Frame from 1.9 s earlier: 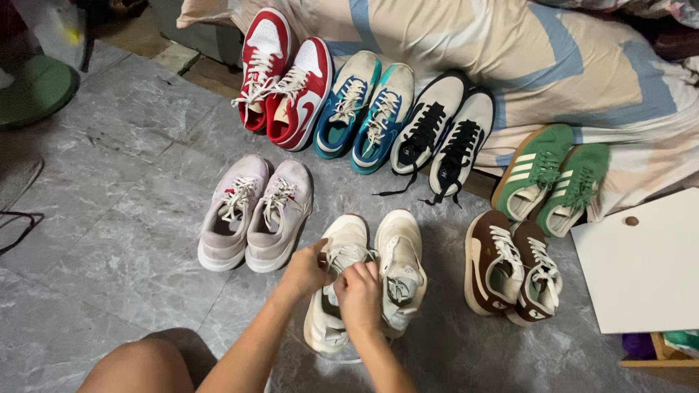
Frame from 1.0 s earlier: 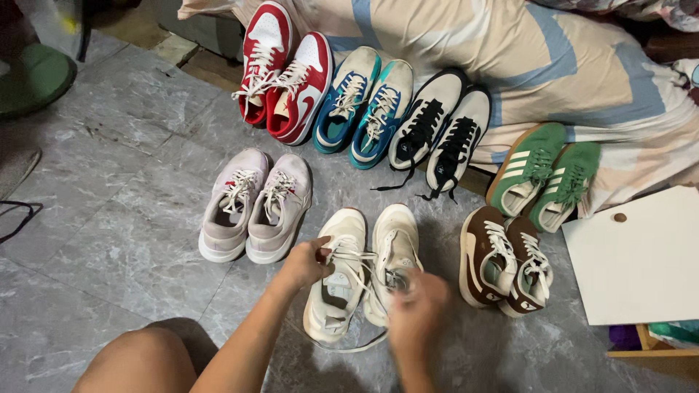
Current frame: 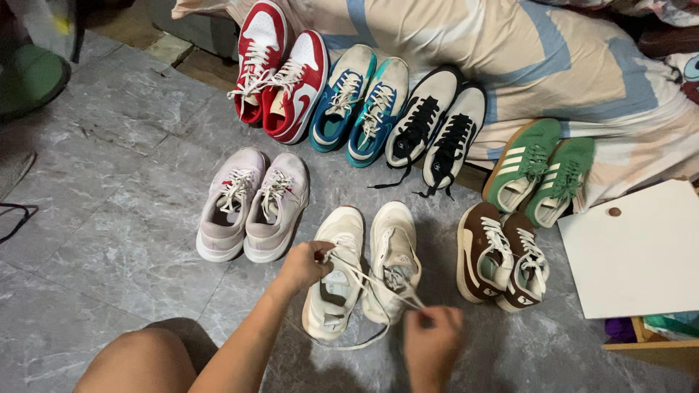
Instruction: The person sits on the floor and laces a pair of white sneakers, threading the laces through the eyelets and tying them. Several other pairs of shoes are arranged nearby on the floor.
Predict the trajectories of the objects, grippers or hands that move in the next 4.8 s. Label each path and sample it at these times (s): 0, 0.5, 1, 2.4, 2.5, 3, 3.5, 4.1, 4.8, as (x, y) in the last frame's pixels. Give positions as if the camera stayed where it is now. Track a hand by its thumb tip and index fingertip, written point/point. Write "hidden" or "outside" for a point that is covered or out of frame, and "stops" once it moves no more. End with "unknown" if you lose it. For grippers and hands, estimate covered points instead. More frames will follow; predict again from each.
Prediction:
white shoelace: (363, 277) (343, 254) (342, 250) (342, 249) (342, 249) (343, 251) (340, 257) (336, 256) (351, 271)
left hand: (331, 267)/(331, 247) (330, 252)/(332, 242) (326, 251)/(331, 238) (330, 258)/(327, 251) (330, 255)/(326, 252) (327, 258)/(327, 256) (333, 256)/(336, 254) (328, 269)/(322, 252) (336, 281)/(347, 267)
right hand: (415, 312)/(421, 313) (354, 266)/(354, 259) (349, 271)/(349, 265) (347, 275)/(349, 270) (347, 276)/(349, 270) (346, 277)/(347, 271) (344, 280)/(345, 276) (343, 289)/(340, 285) (370, 248)/(367, 254)

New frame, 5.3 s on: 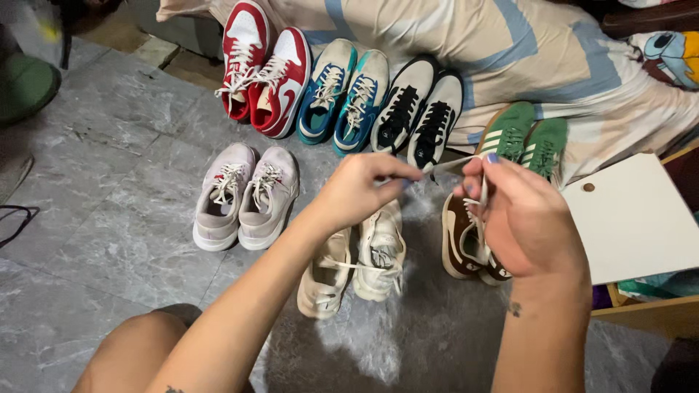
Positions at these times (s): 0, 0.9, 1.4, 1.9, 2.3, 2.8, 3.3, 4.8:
white sneaker: (325, 262) (329, 251) (325, 251) stops
white shoelace: (442, 167) (400, 238) (340, 235) (338, 238) (337, 243) (335, 244) (335, 236) (316, 245)
left hand: (396, 190)/(416, 173) (344, 243)/(339, 245) (338, 251)/(336, 240) (334, 251)/(335, 235) (334, 252)/(335, 235) (333, 248)/(337, 236) (334, 243)/(333, 234) (300, 208)/(311, 195)
right hand: (490, 161)/(471, 169) (434, 176)/(434, 166) (346, 237)/(341, 231) (346, 240)/(342, 233) (344, 242)/(343, 237) (342, 237)/(347, 234) (348, 239)/(342, 230) (348, 259)/(342, 244)

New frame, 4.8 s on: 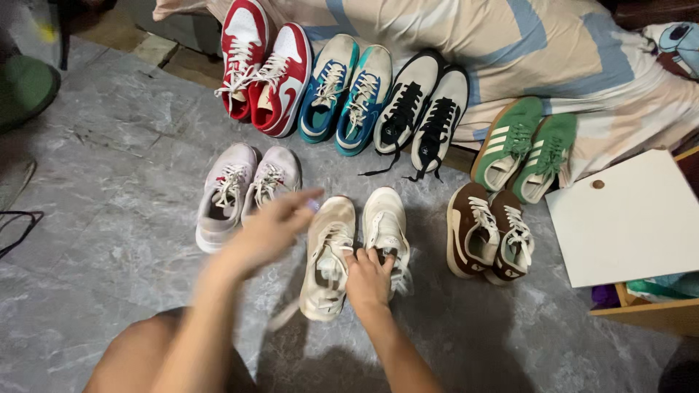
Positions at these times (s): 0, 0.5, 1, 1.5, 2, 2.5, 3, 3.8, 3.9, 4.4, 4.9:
white sneaker: (327, 259) (331, 251) (338, 252) (338, 250) (337, 252) (341, 253) (342, 251) (340, 236) (338, 234) (333, 228) (334, 229)
white shoelace: (321, 257) (336, 237) (342, 239) (344, 236) (336, 227) (330, 245) (329, 244) (335, 217) (332, 212) (341, 187) (343, 189)
left hand: (304, 218)/(315, 203) (337, 246)/(337, 245) (347, 250)/(335, 243) (352, 243)/(337, 245) (323, 200)/(326, 211) (320, 262)/(315, 261) (316, 263)/(319, 261) (319, 221)/(311, 225) (313, 207)/(306, 214) (348, 139)/(346, 161) (337, 123)/(343, 136)
right hand: (355, 266)/(348, 250) (358, 268)/(353, 243) (358, 268)/(361, 265) (352, 258)/(355, 253) (351, 253)/(358, 262) (355, 252)/(360, 259) (357, 249)/(360, 256) (360, 238)/(360, 247) (358, 237)/(359, 243) (341, 247)/(353, 236) (349, 244)/(352, 238)

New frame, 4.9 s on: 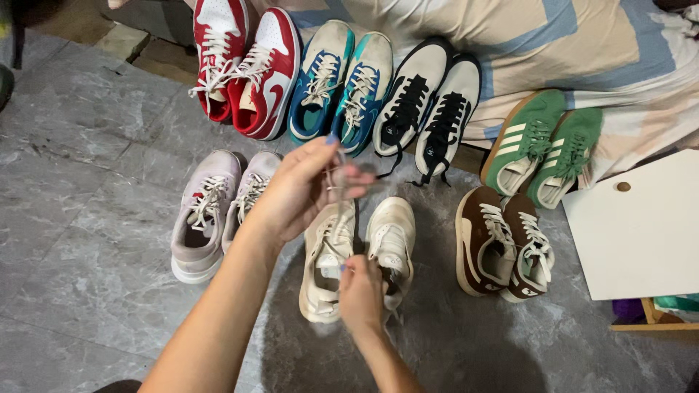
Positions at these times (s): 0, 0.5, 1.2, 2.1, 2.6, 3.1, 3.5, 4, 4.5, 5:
white shoelace: (337, 213) (364, 220) (447, 227) (438, 246) (409, 243) (415, 233) (344, 242) stops
left hand: (328, 139)/(336, 155) (368, 136)/(382, 124) (338, 248)/(334, 250) (382, 271)/(387, 246) (366, 267)/(360, 249) (352, 265)/(348, 258) (345, 261)/(343, 252) stops
right hand: (347, 270)/(350, 261) (438, 257)/(428, 253) (645, 189)/(610, 186) (560, 181)/(534, 167) (455, 177)/(459, 164) (514, 155)/(523, 143) (366, 232)/(360, 225) (360, 250)/(355, 243) (362, 250)/(360, 245) (353, 249)/(355, 246)

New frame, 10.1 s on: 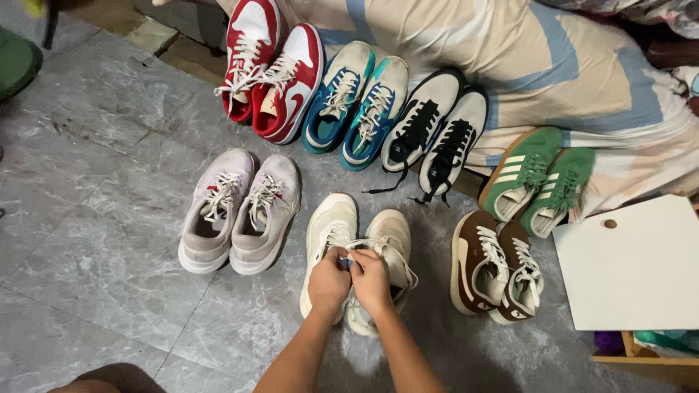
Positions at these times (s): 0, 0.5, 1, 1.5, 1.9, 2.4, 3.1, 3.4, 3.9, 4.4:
white shoelace: (348, 248) (348, 248) (303, 244) (348, 251) (346, 248) (344, 249) (342, 239) (374, 221) (350, 243) (332, 241)
left hand: (346, 263)/(344, 254) (333, 261)/(332, 253) (190, 175)/(197, 179) (337, 261)/(343, 238) (334, 273)/(338, 268) (335, 286)/(329, 277) (347, 324)/(350, 290) (351, 322)/(351, 291) (318, 262)/(313, 248) (320, 259)/(318, 255)
right hand: (353, 262)/(352, 248) (357, 265)/(362, 266) (353, 266)/(357, 268) (351, 272)/(358, 273) (350, 273)/(358, 275) (353, 258)/(363, 246) (359, 248)/(356, 229) (444, 153)/(421, 141) (372, 179)/(365, 174) (367, 219)/(365, 215)

